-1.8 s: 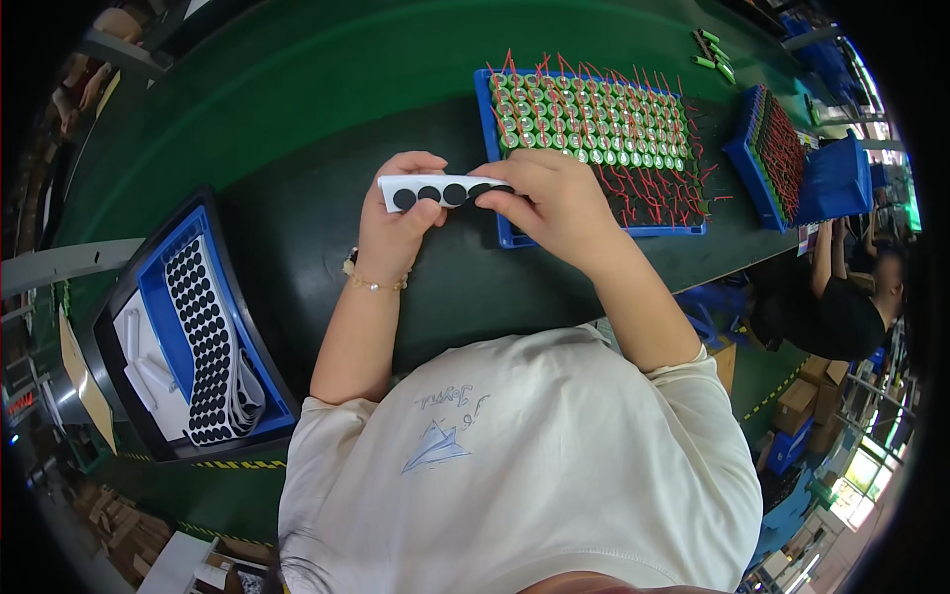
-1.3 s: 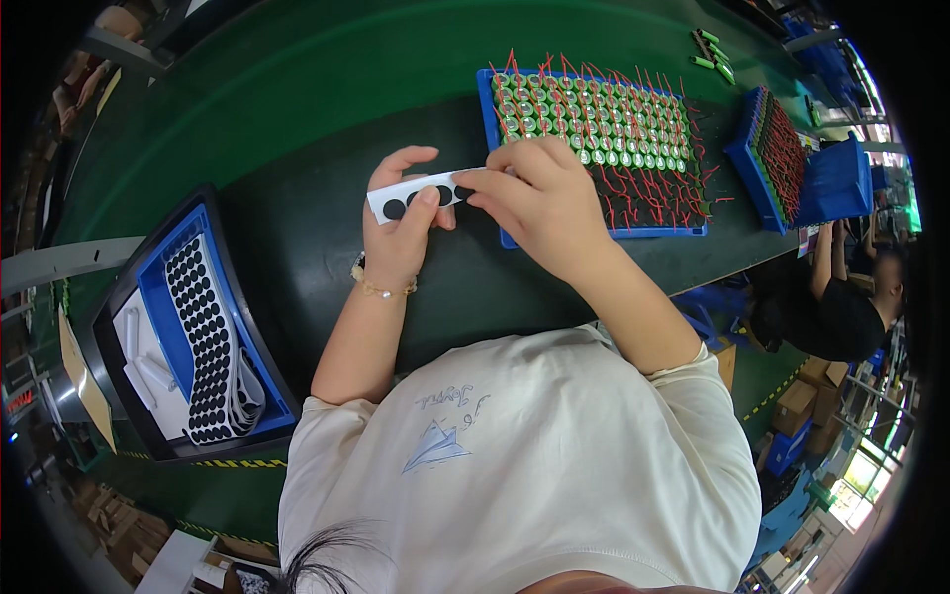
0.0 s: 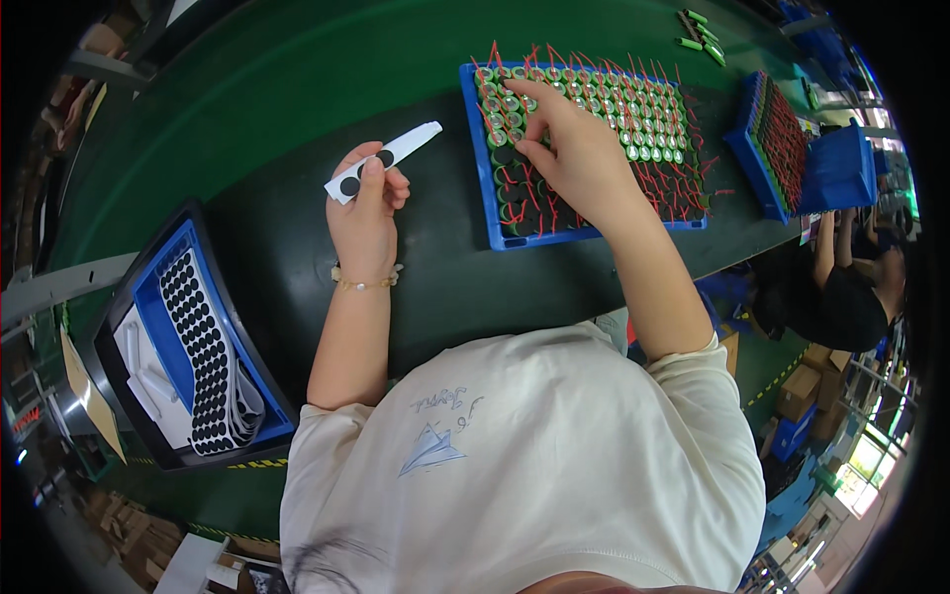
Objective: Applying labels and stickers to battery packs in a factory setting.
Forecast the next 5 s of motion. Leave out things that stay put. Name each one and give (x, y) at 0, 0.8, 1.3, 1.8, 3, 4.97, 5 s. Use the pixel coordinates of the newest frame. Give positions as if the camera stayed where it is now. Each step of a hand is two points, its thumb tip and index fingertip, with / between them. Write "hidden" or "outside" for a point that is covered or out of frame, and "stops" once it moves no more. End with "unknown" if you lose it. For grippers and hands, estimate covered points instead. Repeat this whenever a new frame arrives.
white sticker backing strip: (384, 160) (381, 159) (452, 193) (449, 202) (439, 188) (406, 163) (407, 162)
round black sticker: (349, 186) (348, 186) (414, 216) (446, 218) (388, 183) (352, 169) (352, 168)
round black sticker: (362, 171) (360, 171) (437, 203) (459, 203) hidden hidden hidden
round black sticker: (384, 157) (381, 158) (459, 193) hidden hidden hidden hidden
left hand: (372, 157)/(377, 146) (370, 157)/(374, 145) (446, 210)/(452, 173) (458, 217)/(460, 161) (372, 180)/(432, 163) (334, 167)/(387, 150) (334, 167)/(387, 149)
right hand: (527, 140)/(514, 89) (548, 146)/(552, 139) (508, 170)/(497, 152) (474, 203)/(459, 185) (503, 217)/(498, 210) (581, 141)/(587, 135) (581, 141)/(587, 135)

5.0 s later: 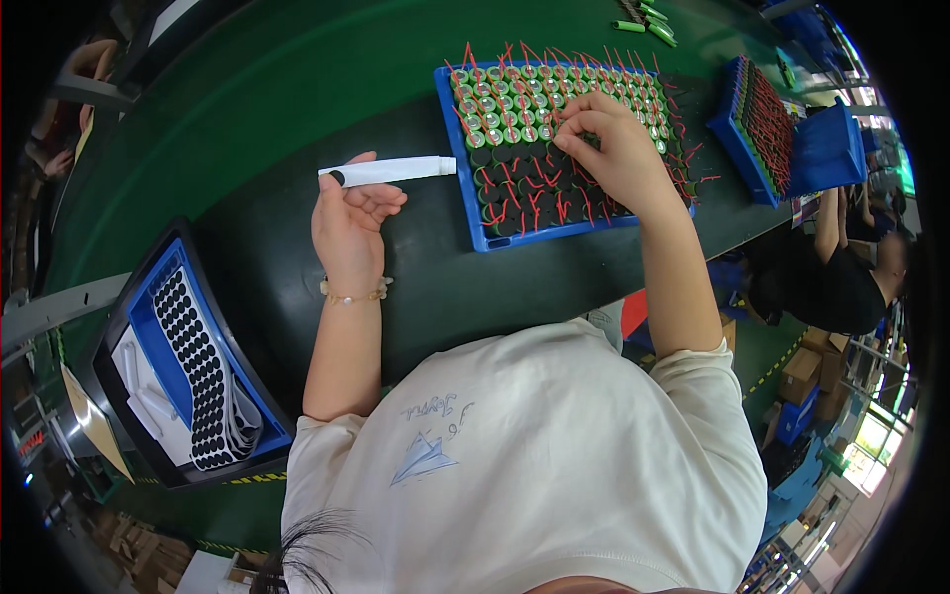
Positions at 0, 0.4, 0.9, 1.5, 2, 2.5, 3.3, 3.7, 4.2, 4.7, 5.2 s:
white sticker backing strip: (389, 169) (412, 191) (425, 183) (401, 159) (387, 156) (398, 152) (69, 425) hidden hidden hidden hidden
round black sticker: (335, 178) (362, 190) (411, 205) (580, 132) (573, 146) hidden hidden hidden hidden hidden hidden
left hand: (317, 178)/(369, 158) (340, 186)/(388, 165) (390, 205)/(431, 175) (334, 182)/(374, 158) (322, 180)/(361, 160) (332, 174)/(371, 155) (96, 450)/(75, 449) unknown
right hand: (562, 137)/(567, 131) (561, 128)/(571, 116) (434, 218)/(423, 197) (586, 127)/(580, 121) (579, 144)/(577, 125) (579, 140)/(582, 115) (626, 196)/(627, 190) (662, 237)/(670, 243) unknown

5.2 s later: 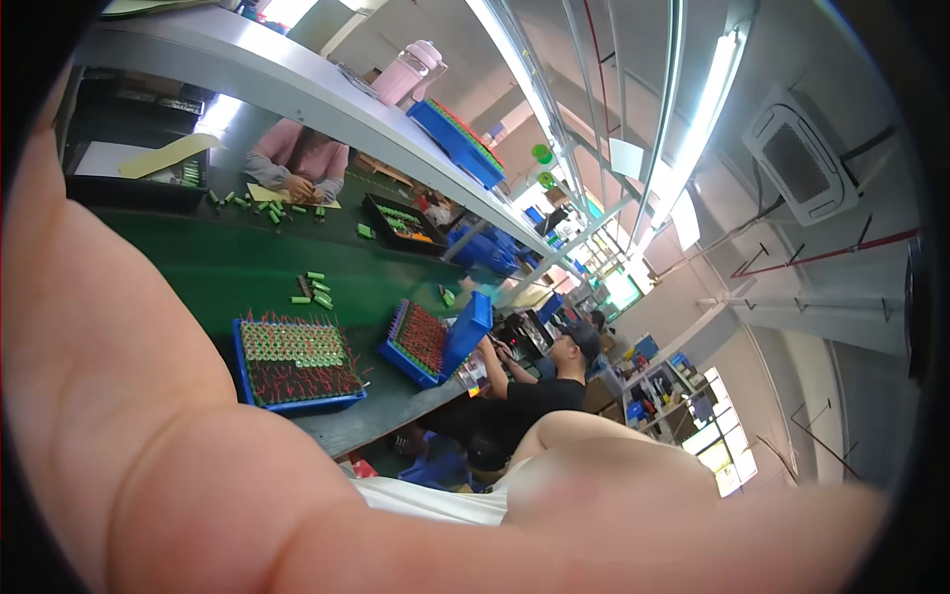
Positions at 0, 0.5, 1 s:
left hand: (391, 312)/(393, 249) (445, 387)/(441, 354) (616, 426)/(602, 406)
right hand: (505, 361)/(465, 341) (415, 326)/(406, 314) (472, 352)/(476, 353)

